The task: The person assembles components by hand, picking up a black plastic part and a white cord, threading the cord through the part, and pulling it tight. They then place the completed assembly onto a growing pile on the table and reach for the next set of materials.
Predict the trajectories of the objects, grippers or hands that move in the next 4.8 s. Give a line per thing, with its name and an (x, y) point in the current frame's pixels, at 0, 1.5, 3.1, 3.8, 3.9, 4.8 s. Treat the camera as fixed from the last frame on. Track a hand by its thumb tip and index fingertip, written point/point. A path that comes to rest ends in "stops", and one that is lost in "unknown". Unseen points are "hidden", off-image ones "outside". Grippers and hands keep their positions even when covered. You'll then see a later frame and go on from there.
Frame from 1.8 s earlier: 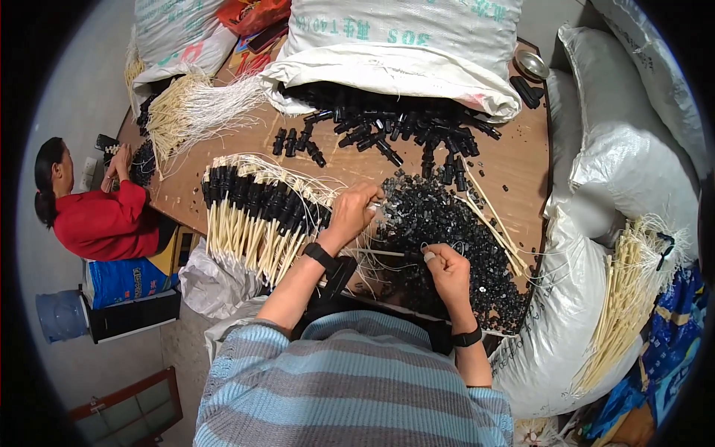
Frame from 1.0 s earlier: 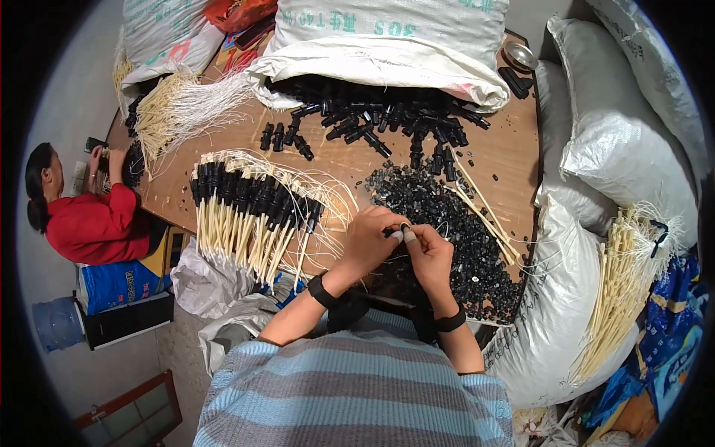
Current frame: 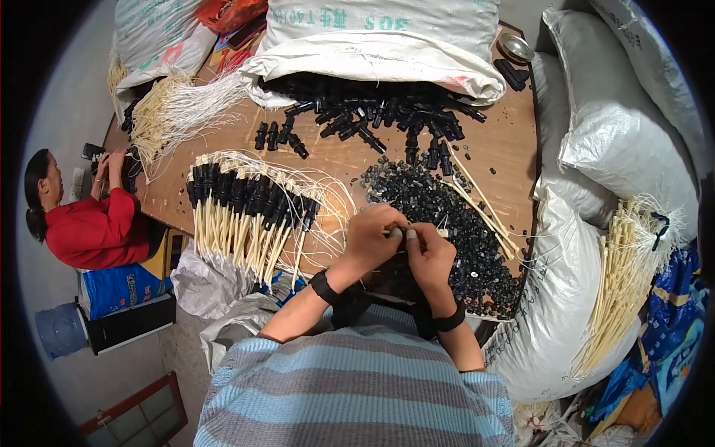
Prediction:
cream plastic rod with white cord: (391, 229) (337, 237) hidden hidden hidden hidden
cream plastic rod with white cord: (477, 190) (477, 190) (472, 166) (411, 233) (402, 228) (392, 218)
black plastic tube connector: (372, 140) (372, 140) (369, 177) (383, 220) (386, 229) (383, 225)
left hand: (396, 229)/(405, 224) (385, 240)/(393, 231) (373, 183)/(373, 174) (384, 244)/(399, 226) (379, 239)/(384, 224) (385, 237)/(391, 224)
right hand: (408, 232)/(409, 229) (408, 246)/(410, 236) (489, 205)/(491, 203) (424, 231)/(421, 216) (420, 234)/(431, 232) (408, 249)/(408, 241)

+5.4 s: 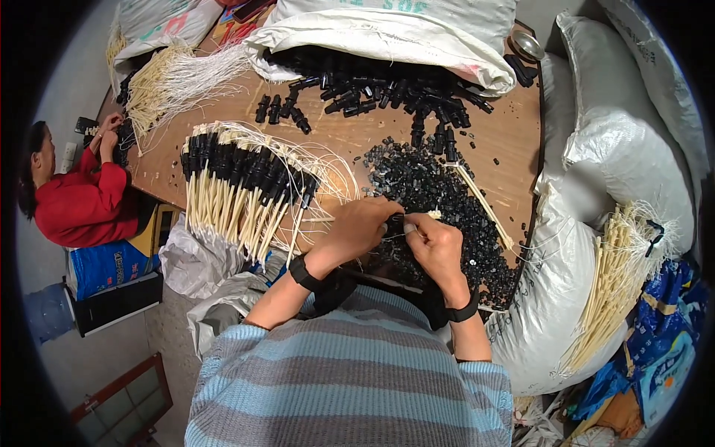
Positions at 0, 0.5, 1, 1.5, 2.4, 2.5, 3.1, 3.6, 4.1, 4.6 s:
cream plastic rod with white cord: (385, 218) (394, 223) (384, 219) (374, 216) (385, 205) (388, 203) (394, 202) (400, 219) (392, 217) (275, 192)
black plastic tube connector: (394, 221) (387, 227) (395, 224) (402, 222) (408, 212) (411, 212) (400, 203) (416, 219) (398, 218) (308, 186)
left hand: (380, 226)/(399, 209) (380, 226)/(391, 218) (381, 226)/(389, 225) (354, 166)/(359, 150) (365, 159)/(368, 153) (365, 160)/(369, 157) (403, 204)/(413, 187) (404, 222)/(420, 204) (393, 222)/(403, 207) (302, 191)/(303, 173)
right hand: (411, 225)/(409, 218) (399, 229)/(398, 223) (399, 234)/(394, 225) (415, 220)/(412, 216) (421, 210)/(418, 212) (421, 210)/(419, 212) (413, 206)/(410, 204) (438, 215)/(434, 206) (418, 232)/(409, 214) (427, 211)/(435, 192)

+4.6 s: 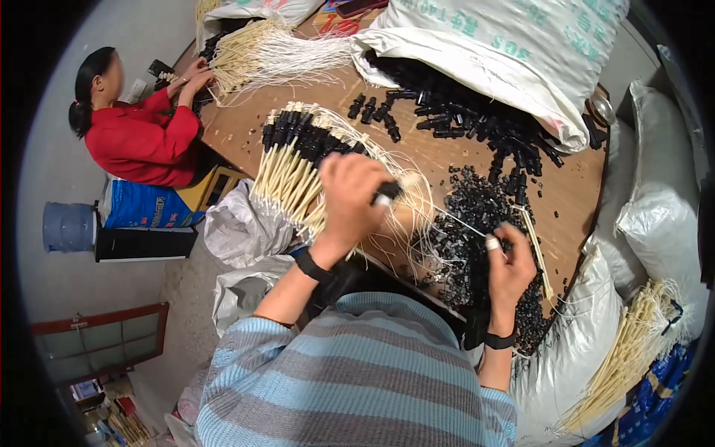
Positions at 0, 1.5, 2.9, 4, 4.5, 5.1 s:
cream plastic rod with white cord: (537, 253) (476, 245) (441, 229) (432, 230) (435, 231) (441, 238)
black plastic tube connector: hidden (457, 228) (459, 237) (463, 240) (465, 244) (468, 249)
left hand: (379, 194)/(387, 178) (445, 219)/(466, 222) (444, 237)/(464, 226) (447, 244)/(464, 235) (452, 238)/(461, 236) (442, 171)/(453, 158)
right hand: (487, 242)/(498, 226) (487, 255)/(498, 235) (473, 246)/(472, 238) (471, 248)/(471, 239) (465, 247)/(466, 235) (481, 248)/(478, 246)

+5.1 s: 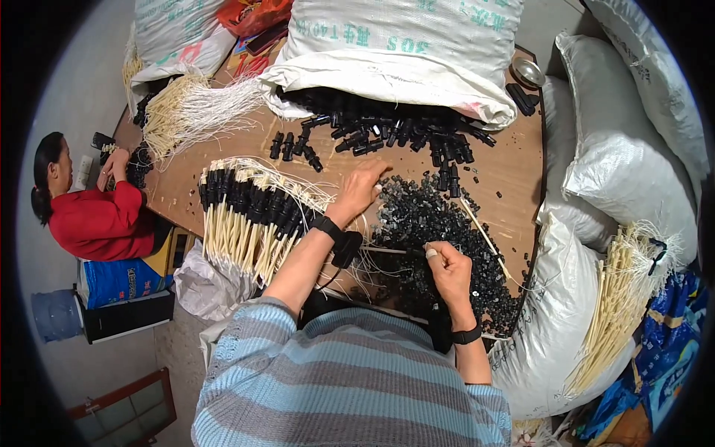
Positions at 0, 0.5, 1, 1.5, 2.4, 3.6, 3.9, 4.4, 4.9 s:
cream plastic rod with white cord: (388, 250) (376, 237) (404, 244) (395, 247) (255, 206) hidden hidden hidden hidden
black plastic tube connector: (417, 255) (414, 250) (412, 245) (420, 253) (271, 188) hidden hidden hidden hidden
cream plastic rod with white cord: (486, 238) (486, 238) (486, 238) (486, 238) (486, 238) (473, 219) (456, 215) (442, 248) (395, 226)
black plastic tube connector: hidden hidden hidden hidden hidden (423, 175) (413, 187) (405, 206) (396, 224)
left hand: (377, 183)/(384, 168) (425, 253)/(439, 250) (408, 238)/(414, 234) (407, 258)/(424, 243) (273, 198)/(267, 184) (418, 184)/(434, 171) (415, 198)/(420, 184) (420, 248)/(437, 237) (405, 237)/(408, 226)
right hand: (429, 250)/(426, 249) (427, 241)/(420, 238) (420, 244)/(422, 238) (441, 253)/(437, 243) (419, 231)/(421, 225) (485, 242)/(490, 237) (473, 243)/(473, 232) (454, 244)/(458, 227) (406, 260)/(408, 246)

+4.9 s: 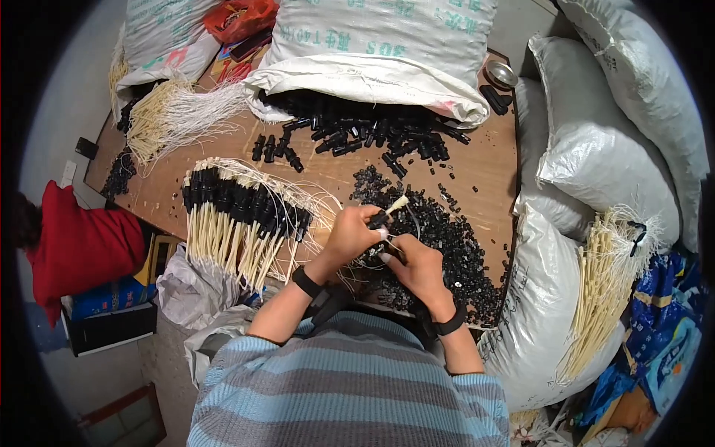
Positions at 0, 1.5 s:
cream plastic rod with white cord: (378, 220) (360, 242)
black plastic tube connector: (378, 220) (384, 245)

